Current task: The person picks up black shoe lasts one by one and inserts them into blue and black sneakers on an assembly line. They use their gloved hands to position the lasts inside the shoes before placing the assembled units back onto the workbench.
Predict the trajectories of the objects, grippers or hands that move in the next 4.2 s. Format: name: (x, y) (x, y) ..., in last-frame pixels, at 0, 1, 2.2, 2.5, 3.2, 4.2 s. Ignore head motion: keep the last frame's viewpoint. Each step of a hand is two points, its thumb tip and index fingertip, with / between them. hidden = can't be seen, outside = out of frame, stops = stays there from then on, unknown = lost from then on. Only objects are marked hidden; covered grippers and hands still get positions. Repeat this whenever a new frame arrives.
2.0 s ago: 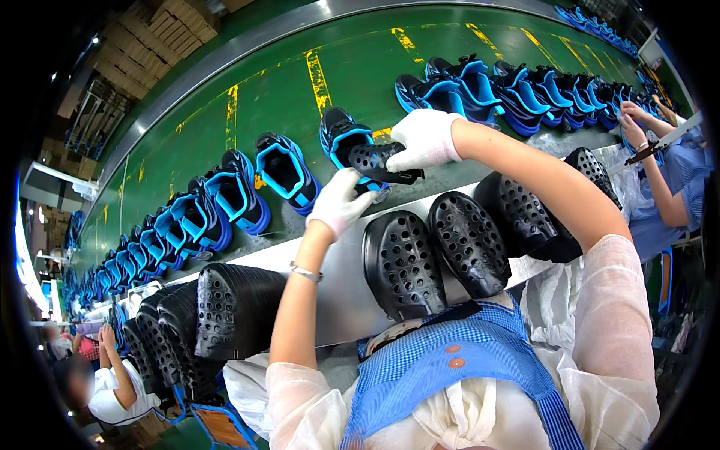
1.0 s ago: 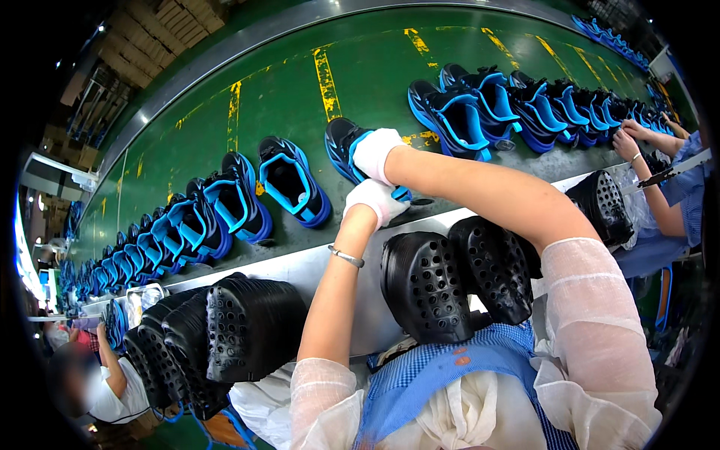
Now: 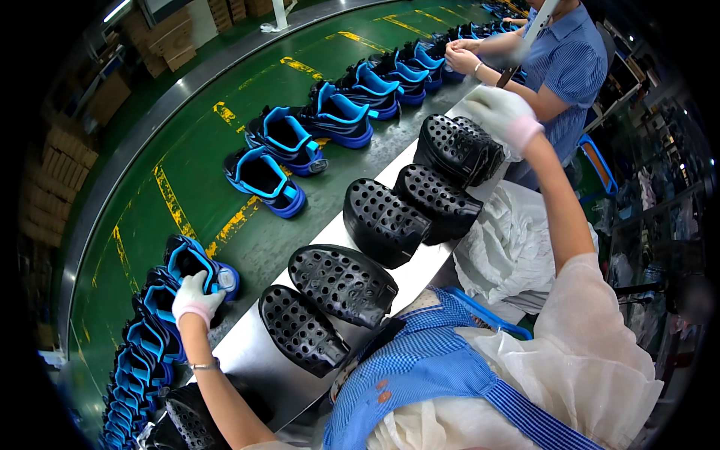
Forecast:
blue and black sneaker: (197, 267) (187, 293) stops
blue and black sneaker: (264, 181) (241, 222) (219, 221) (230, 223) (230, 220) (218, 234)
black perforated shoe last: hidden (494, 129) (233, 245) (245, 222) hidden hidden
left hand: (221, 290)/(207, 273) (273, 239)/(263, 242) (242, 250)/(250, 242) (275, 239)/(266, 230) (290, 237)/(279, 237) (242, 254)/(218, 235)
right hand: (465, 111)/(466, 106) (516, 150)/(519, 133) (251, 245)/(269, 219) (247, 215)/(267, 193) (220, 223)/(234, 216) (474, 111)/(470, 103)

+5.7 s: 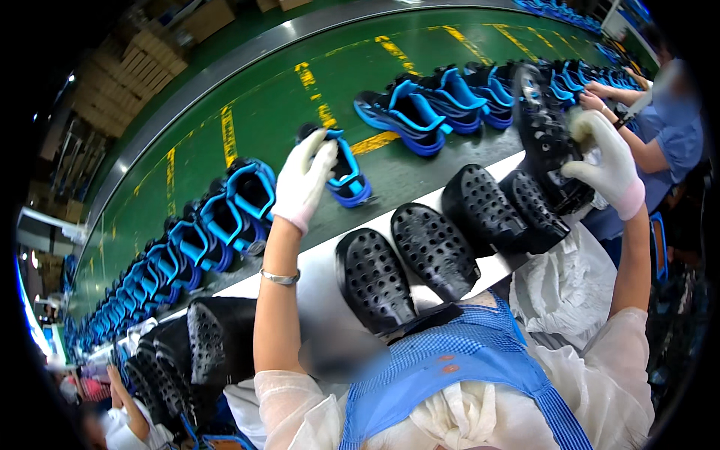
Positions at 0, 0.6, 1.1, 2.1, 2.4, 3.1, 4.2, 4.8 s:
blue and black sneaker: (341, 169) (341, 169) (319, 158) (313, 158) (317, 157) (305, 162) stops
blue and black sneaker: (405, 117) (405, 117) (405, 117) (405, 117) (405, 117) (405, 117) (371, 146) (371, 114)
black perforated shoe last: (544, 124) (318, 211) (350, 168) hidden hidden hidden hidden hidden
black perforated shoe last: hidden hidden hidden hidden hidden hidden (601, 157) (420, 145)
left hand: (333, 147)/(326, 136) (281, 183)/(306, 176) (359, 198)/(350, 180) (373, 193)/(358, 187) (370, 194)/(356, 196) (356, 171)/(346, 135) (379, 176)/(375, 164) (416, 142)/(417, 118)
right hand: (570, 167)/(579, 140) (339, 229)/(351, 197) (363, 168)/(377, 155) (322, 172)/(333, 163) (326, 166)/(330, 163) (601, 174)/(603, 164) (608, 182)/(619, 173) (470, 169)/(466, 134)

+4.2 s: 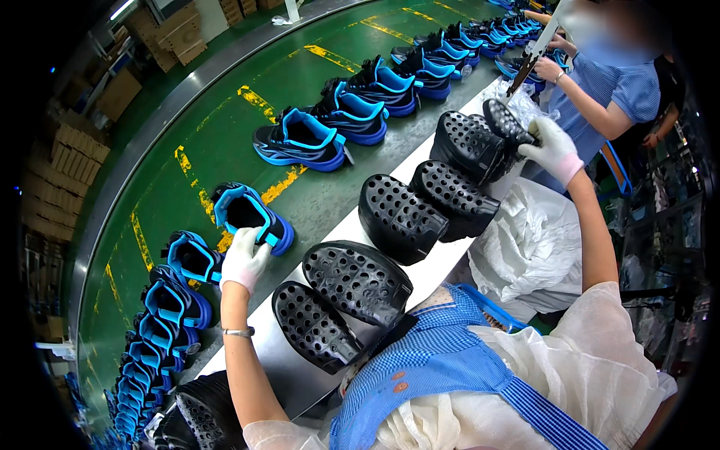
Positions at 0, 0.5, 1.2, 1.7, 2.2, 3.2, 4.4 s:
blue and black sneaker: (250, 217) (206, 219) (229, 218) (233, 215) (234, 214) (217, 237) (217, 237)
black perforated shoe last: (506, 124) (256, 232) (261, 222) hidden hidden hidden hidden
black perforated shoe last: hidden hidden hidden hidden hidden (502, 128) (251, 215)
left hand: (266, 246)/(260, 233) (245, 237)/(256, 193) (285, 247)/(270, 233) (291, 237)/(283, 239) (294, 236)/(282, 233) (321, 188)/(304, 156) (197, 193)/(224, 173)
right hand: (522, 149)/(534, 133) (313, 237)/(294, 201) (272, 210)/(290, 191) (252, 217)/(251, 213) (243, 220)/(246, 215) (511, 144)/(507, 121) (286, 215)/(280, 177)

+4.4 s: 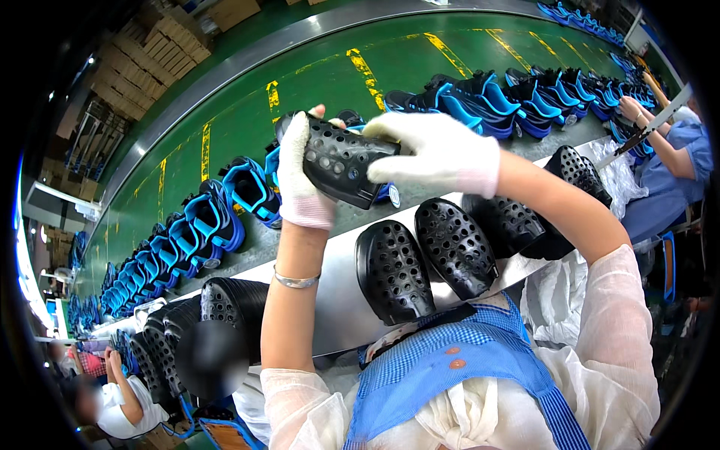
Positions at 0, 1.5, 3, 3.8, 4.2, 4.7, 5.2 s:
blue and black sneaker: (353, 124) (354, 150) (335, 152) stops
blue and black sneaker: (425, 107) (425, 107) (425, 107) (406, 142) (412, 133) (412, 133) (393, 135)
black perforated shoe last: hidden hidden (596, 178) (609, 183) (553, 121) (416, 145) (423, 147)
left hand: (294, 119)/(327, 112) (398, 188)/(390, 178) (448, 158)/(447, 128) (403, 172)/(400, 162) (457, 153)/(441, 113) (416, 144)/(421, 134) (423, 178)/(415, 160)
right hand: (376, 173)/(381, 138) (369, 159)/(364, 154) (601, 202)/(611, 184) (613, 205)/(622, 192) (579, 163)/(589, 136) (454, 170)/(466, 151) (436, 135)/(452, 128)

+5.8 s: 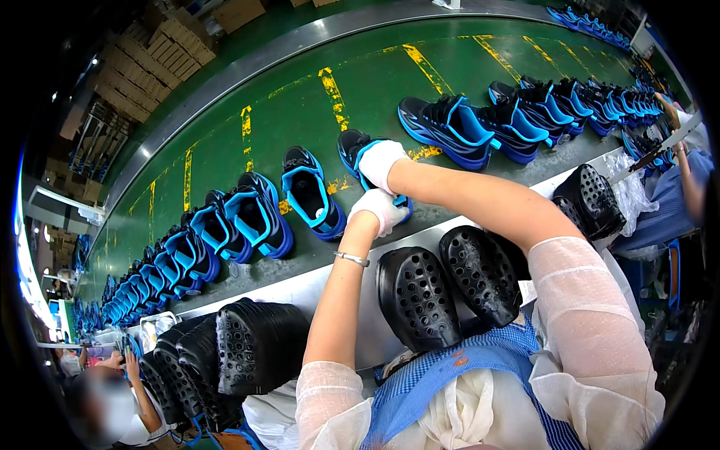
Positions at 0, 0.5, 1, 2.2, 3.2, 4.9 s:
blue and black sneaker: (364, 161) (361, 165) (364, 172) hidden (358, 184) (358, 184)
blue and black sneaker: (447, 130) (447, 130) (447, 130) (424, 159) (438, 201) (415, 161)
black perforated shoe last: hidden hidden hidden (615, 175) (419, 174) hidden
left hand: (410, 210)/(394, 211) (405, 211)/(392, 209) (387, 200)/(369, 185) (441, 190)/(434, 181) (396, 133)/(399, 135) (447, 204)/(431, 201)
right hand: (376, 176)/(373, 169) (373, 180)/(373, 172) (619, 182)/(620, 176) (625, 205)/(633, 188) (451, 196)/(460, 173) (520, 154)/(517, 143)

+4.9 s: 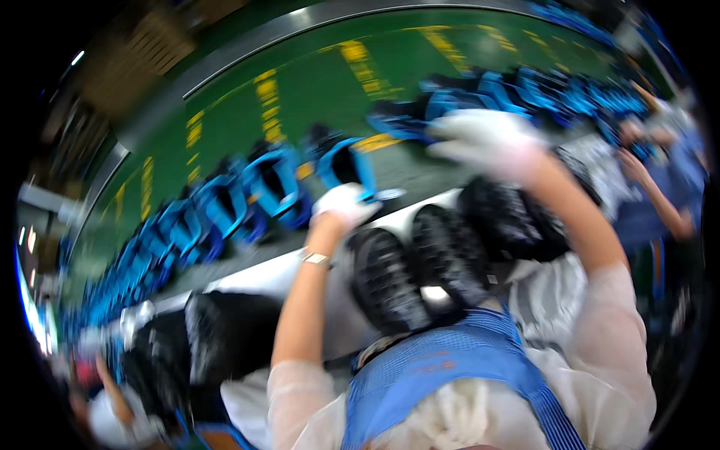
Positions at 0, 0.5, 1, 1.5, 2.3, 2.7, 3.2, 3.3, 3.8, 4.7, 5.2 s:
blue and black sneaker: (341, 163) (345, 164) (336, 163) (321, 156) (335, 163) (335, 163) (335, 163) (335, 163) (335, 163) hidden hidden
blue and black sneaker: (407, 118) (407, 118) (407, 118) (407, 118) (407, 118) (415, 128) (395, 136) (394, 136) (390, 134) (356, 157) (348, 157)
pair of blue and black sneakers: hidden hidden hidden hidden (494, 98) (494, 98) (494, 98) (494, 98) (494, 98) (481, 108) (467, 126)
black perforated shoe last: hidden hidden hidden (612, 163) (439, 151) (499, 130) (428, 137) (417, 132) hidden hidden hidden
left hand: (379, 206)/(365, 203) (387, 201)/(376, 199) (373, 199)/(357, 193) (380, 177)/(355, 149) (431, 138)/(432, 132) (466, 164)/(455, 132) (421, 176)/(418, 161) (424, 175)/(419, 160) (436, 178)/(422, 173) (394, 186)/(378, 189) (391, 184)/(378, 184)
right hand: (451, 152)/(452, 140) (602, 182)/(601, 168) (607, 191)/(612, 168) (617, 183)/(622, 165) (478, 172)/(482, 152) (524, 145)/(534, 141) (442, 132)/(458, 130) (425, 129)/(439, 127) (388, 127)/(389, 130) (490, 116)/(497, 112) (489, 128)/(487, 124)

